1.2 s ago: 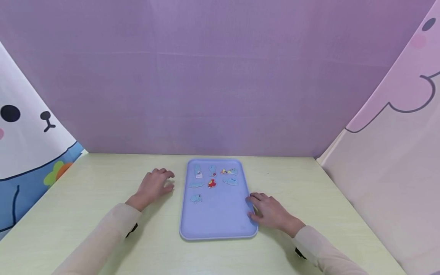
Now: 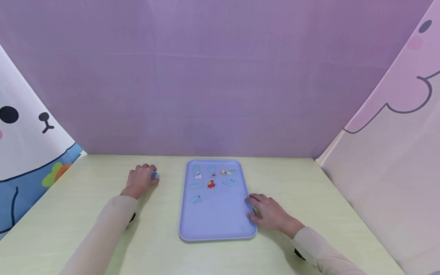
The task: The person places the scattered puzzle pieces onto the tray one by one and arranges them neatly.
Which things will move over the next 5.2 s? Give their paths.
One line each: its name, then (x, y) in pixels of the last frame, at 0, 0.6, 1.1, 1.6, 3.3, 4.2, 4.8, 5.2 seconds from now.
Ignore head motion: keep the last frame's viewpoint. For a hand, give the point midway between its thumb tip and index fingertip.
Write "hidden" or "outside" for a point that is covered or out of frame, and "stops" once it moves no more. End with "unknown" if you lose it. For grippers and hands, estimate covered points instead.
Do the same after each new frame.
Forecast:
light blue puzzle piece: (155, 175) (156, 175) (156, 175) (155, 174) (163, 178) (182, 185) (200, 193) (210, 196)
left hand: (155, 174) (155, 174) (155, 173) (155, 173) (165, 179) (184, 186) (202, 195) (211, 197)

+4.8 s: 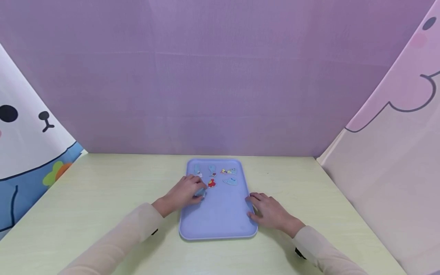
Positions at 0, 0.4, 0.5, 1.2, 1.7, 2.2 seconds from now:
light blue puzzle piece: (200, 192) (210, 195) (212, 196) stops
left hand: (202, 194) (212, 197) (214, 197) stops

